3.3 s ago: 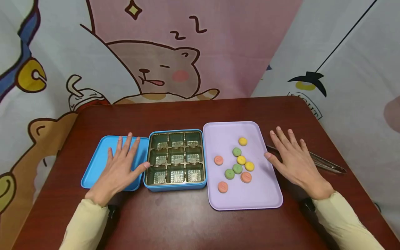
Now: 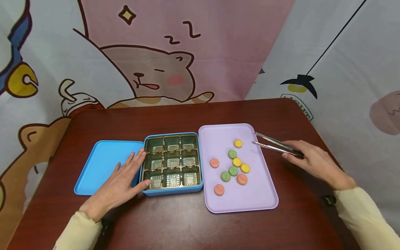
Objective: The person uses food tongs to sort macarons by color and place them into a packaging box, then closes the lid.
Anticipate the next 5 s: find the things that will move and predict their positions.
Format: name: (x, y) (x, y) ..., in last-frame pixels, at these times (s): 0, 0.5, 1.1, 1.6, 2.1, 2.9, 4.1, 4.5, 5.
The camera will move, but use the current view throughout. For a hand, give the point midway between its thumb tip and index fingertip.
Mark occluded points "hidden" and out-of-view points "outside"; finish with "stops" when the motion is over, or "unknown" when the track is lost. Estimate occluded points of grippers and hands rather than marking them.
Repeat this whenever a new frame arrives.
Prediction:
metal food tongs: (288, 149) (283, 149) (278, 151) (277, 151) (277, 151) (277, 151) (255, 153) (242, 156) (219, 167)
yellow macaron: (238, 144) (238, 144) (238, 144) (238, 144) (238, 144) (239, 144) (219, 143) (205, 148) (182, 166)
right hand: (290, 151) (284, 151) (276, 152) (275, 153) (274, 153) (274, 153) (256, 153) (243, 155) (221, 166)

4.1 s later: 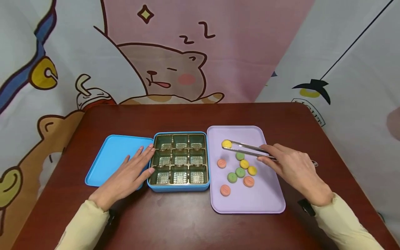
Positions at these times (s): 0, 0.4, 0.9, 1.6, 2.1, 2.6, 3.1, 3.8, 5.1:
metal food tongs: (266, 153) (255, 155) (231, 164) (206, 167) (196, 167) (196, 167) (216, 161) (269, 156) (302, 173)
yellow macaron: (227, 144) (213, 148) (190, 163) (166, 174) (159, 173) (164, 177) stops
right hand: (265, 156) (251, 156) (229, 167) (205, 171) (196, 170) (196, 170) (221, 163) (272, 161) (305, 179)

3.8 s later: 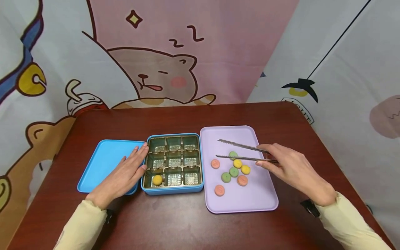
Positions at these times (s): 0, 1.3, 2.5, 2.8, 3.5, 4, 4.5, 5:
metal food tongs: (260, 155) (292, 170) (287, 173) (287, 173) (281, 166) (270, 159) (255, 155) (238, 153)
yellow macaron: (246, 169) (246, 169) (246, 170) (246, 169) (241, 160) (229, 153) (211, 150) (194, 152)
right hand: (263, 159) (295, 176) (290, 179) (289, 179) (285, 171) (273, 165) (255, 160) (239, 158)

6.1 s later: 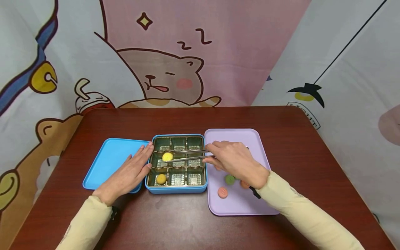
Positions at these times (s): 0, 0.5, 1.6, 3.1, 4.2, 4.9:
metal food tongs: (208, 153) (200, 153) (208, 147) (271, 159) (286, 170) (284, 172)
yellow macaron: (168, 157) (163, 158) (161, 163) stops
right hand: (210, 157) (205, 156) (212, 150) (274, 163) (290, 174) (288, 176)

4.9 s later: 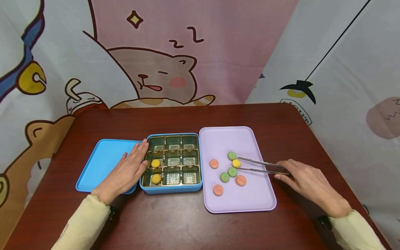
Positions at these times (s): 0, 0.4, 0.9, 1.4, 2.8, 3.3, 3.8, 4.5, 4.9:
metal food tongs: (278, 169) (278, 167) (278, 168) (279, 167) (236, 148) (211, 142) (199, 140) stops
yellow macaron: (236, 163) (238, 160) (238, 160) (239, 158) (193, 144) (170, 140) (160, 142) (160, 143) (161, 147)
right hand: (282, 172) (283, 172) (282, 172) (283, 170) (237, 151) (213, 144) (202, 144) (198, 143) (199, 143)

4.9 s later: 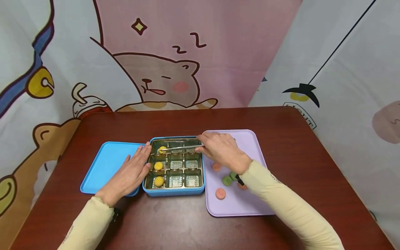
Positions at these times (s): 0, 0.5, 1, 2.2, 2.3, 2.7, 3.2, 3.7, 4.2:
metal food tongs: (198, 143) (212, 140) (239, 141) (255, 158) (255, 160) (256, 164) stops
right hand: (201, 145) (216, 142) (243, 143) (258, 162) (259, 164) (260, 168) (258, 169) stops

